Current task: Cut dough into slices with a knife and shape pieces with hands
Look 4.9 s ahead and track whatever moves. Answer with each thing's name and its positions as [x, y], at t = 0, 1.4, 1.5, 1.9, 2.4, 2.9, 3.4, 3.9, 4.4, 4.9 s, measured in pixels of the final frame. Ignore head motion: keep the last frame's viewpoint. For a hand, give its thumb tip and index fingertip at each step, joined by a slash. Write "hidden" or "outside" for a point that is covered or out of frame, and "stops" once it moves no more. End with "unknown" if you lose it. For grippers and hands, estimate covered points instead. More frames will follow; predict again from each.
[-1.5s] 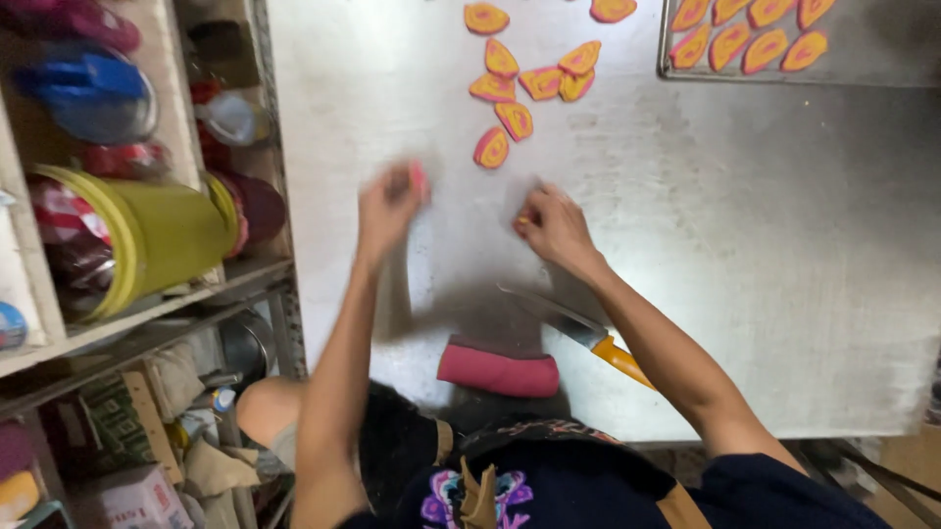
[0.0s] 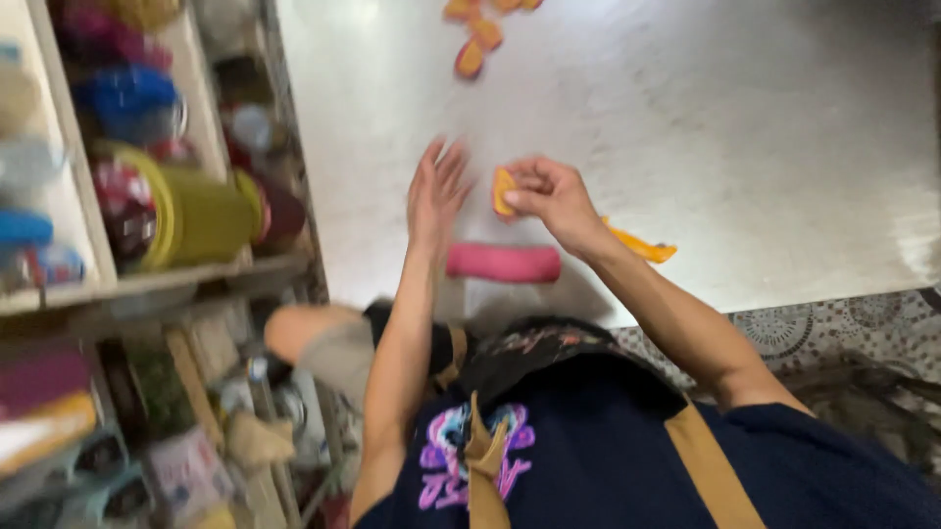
pink and orange dough slice: [504, 193] [480, 264] [457, 227] [464, 220] [488, 244] [529, 114] hidden hidden hidden hidden
pink and orange dough slice: hidden hidden hidden hidden [449, 192] [449, 192] [487, 209] [466, 243] stops
left hand: [433, 162]/[439, 142] [401, 192]/[464, 138] [389, 183]/[441, 124] [389, 179]/[434, 125] [417, 191]/[461, 160] [435, 195]/[421, 179] [491, 212]/[473, 196] [403, 187]/[477, 138] [415, 200]/[478, 151] [413, 194]/[476, 147]
right hand: [504, 200]/[505, 173] [418, 199]/[445, 86] [426, 197]/[445, 97] [466, 203]/[451, 146] [494, 244]/[492, 228] [541, 112]/[542, 103] [500, 216]/[498, 198] [460, 230]/[463, 225] [425, 225]/[419, 129] [419, 216]/[412, 125]

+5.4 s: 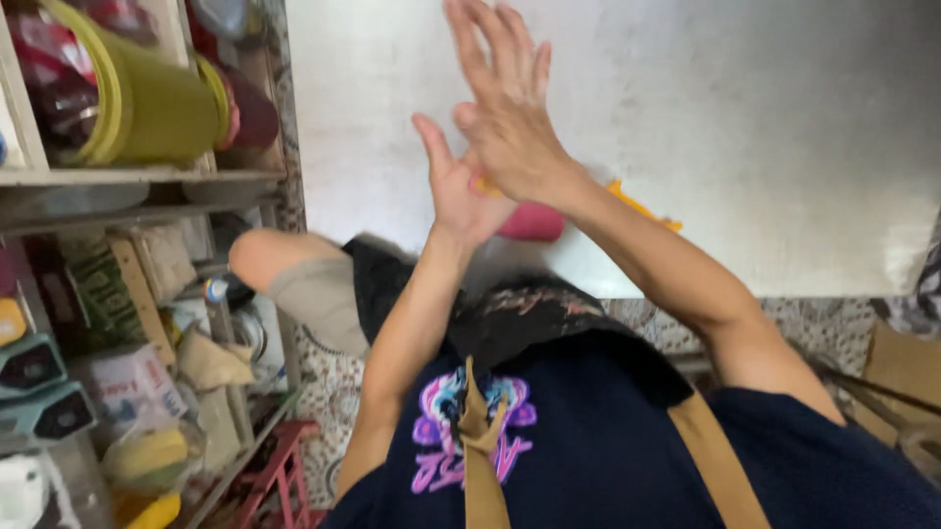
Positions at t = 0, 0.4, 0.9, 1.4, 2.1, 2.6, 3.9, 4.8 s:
pink dough log: [526, 222] [526, 222] [526, 222] [526, 222] [526, 222] [517, 211] [480, 241] [536, 186]
knife with orange handle: [612, 187] [612, 187] [612, 187] [612, 187] [612, 187] [612, 187] [589, 319] [691, 328]
pink and orange dough slice: [484, 187] [500, 177] [482, 165] [534, 167] hidden hidden hidden hidden
left hand: [418, 107]/[501, 61] [429, 117]/[525, 80] [402, 117]/[472, 61] [394, 125]/[444, 97] [442, 178]/[428, 147] [455, 226]/[475, 185] [515, 292]/[530, 239] [546, 200]/[529, 141]
right hand: [452, 115]/[460, 2] [476, 110]/[490, 1] [496, 178]/[490, 132] [538, 173]/[534, 148] [538, 179]/[533, 151] [531, 231]/[525, 198] [551, 360]/[558, 353] [659, 367]/[662, 364]

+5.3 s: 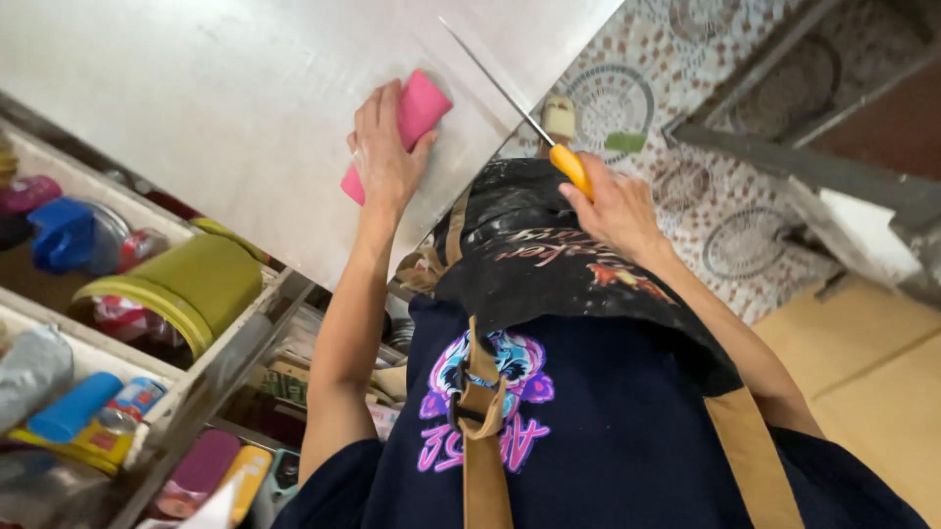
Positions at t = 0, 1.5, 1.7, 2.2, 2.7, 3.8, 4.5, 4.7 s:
pink dough log: [396, 135] [393, 153] [392, 149] [393, 148] [395, 163] [393, 152] [387, 156] [384, 156]
knife with orange handle: [540, 131] [456, 135] [478, 155] [524, 199] [507, 188] [507, 183] [488, 181] [447, 140]
left hand: [434, 134]/[398, 83] [445, 117]/[419, 82] [447, 118]/[424, 81] [453, 117]/[421, 80] [444, 125]/[420, 96] [445, 121]/[420, 94] [439, 130]/[412, 96] [436, 128]/[407, 95]
right hand: [567, 186]/[579, 157] [503, 177]/[486, 133] [523, 194]/[508, 149] [568, 228]/[552, 190] [550, 219]/[534, 179] [540, 222]/[525, 182] [523, 229]/[509, 180] [489, 197]/[475, 148]

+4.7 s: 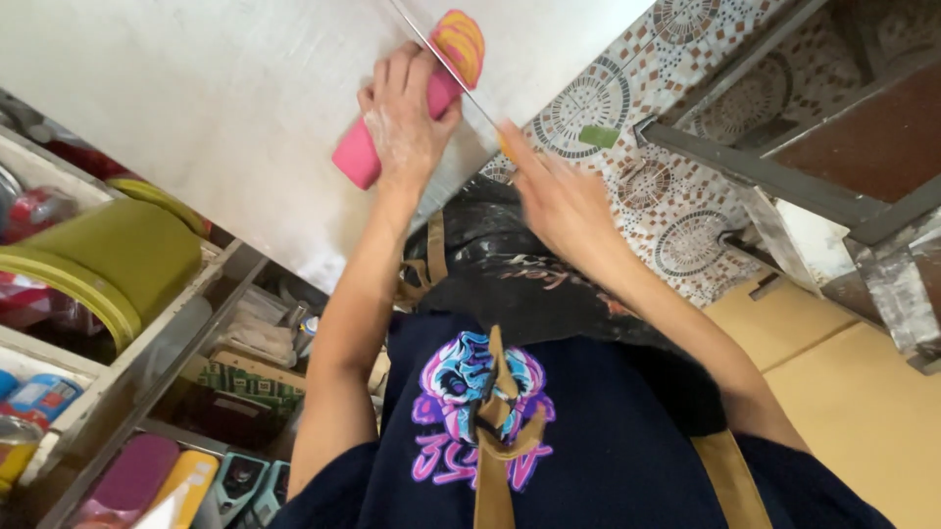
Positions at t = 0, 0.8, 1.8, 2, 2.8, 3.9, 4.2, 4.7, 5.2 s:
pink dough log: [391, 128] [405, 124] [395, 124] [404, 122] [417, 127] [401, 124] [404, 128] [401, 123] [399, 121]
knife with orange handle: [485, 116] [556, 193] [460, 86] [530, 172] [604, 147] [517, 142] [515, 157] [463, 105] [467, 106]
left hand: [453, 101]/[428, 59] [466, 109]/[434, 63] [454, 103]/[430, 67] [471, 109]/[438, 60] [472, 84]/[460, 29] [461, 109]/[424, 68] [454, 112]/[433, 81] [447, 108]/[430, 82] [446, 106]/[431, 81]
right hand: [517, 185]/[510, 129] [581, 242]/[578, 201] [506, 159]/[488, 107] [565, 228]/[555, 186] [617, 218]/[632, 166] [548, 201]/[544, 150] [548, 216]/[540, 166] [513, 179]/[491, 128] [515, 172]/[490, 119]

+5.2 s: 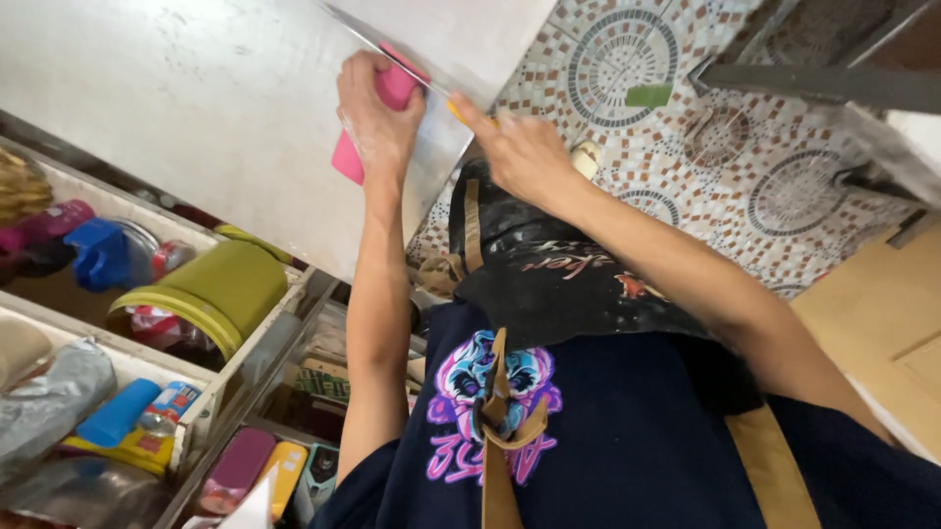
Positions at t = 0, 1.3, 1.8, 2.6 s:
knife with orange handle: [432, 87] [405, 79] [510, 163] [447, 127]
right hand: [498, 142]/[456, 94] [460, 131]/[430, 84] [554, 220]/[540, 176] [497, 176]/[469, 126]

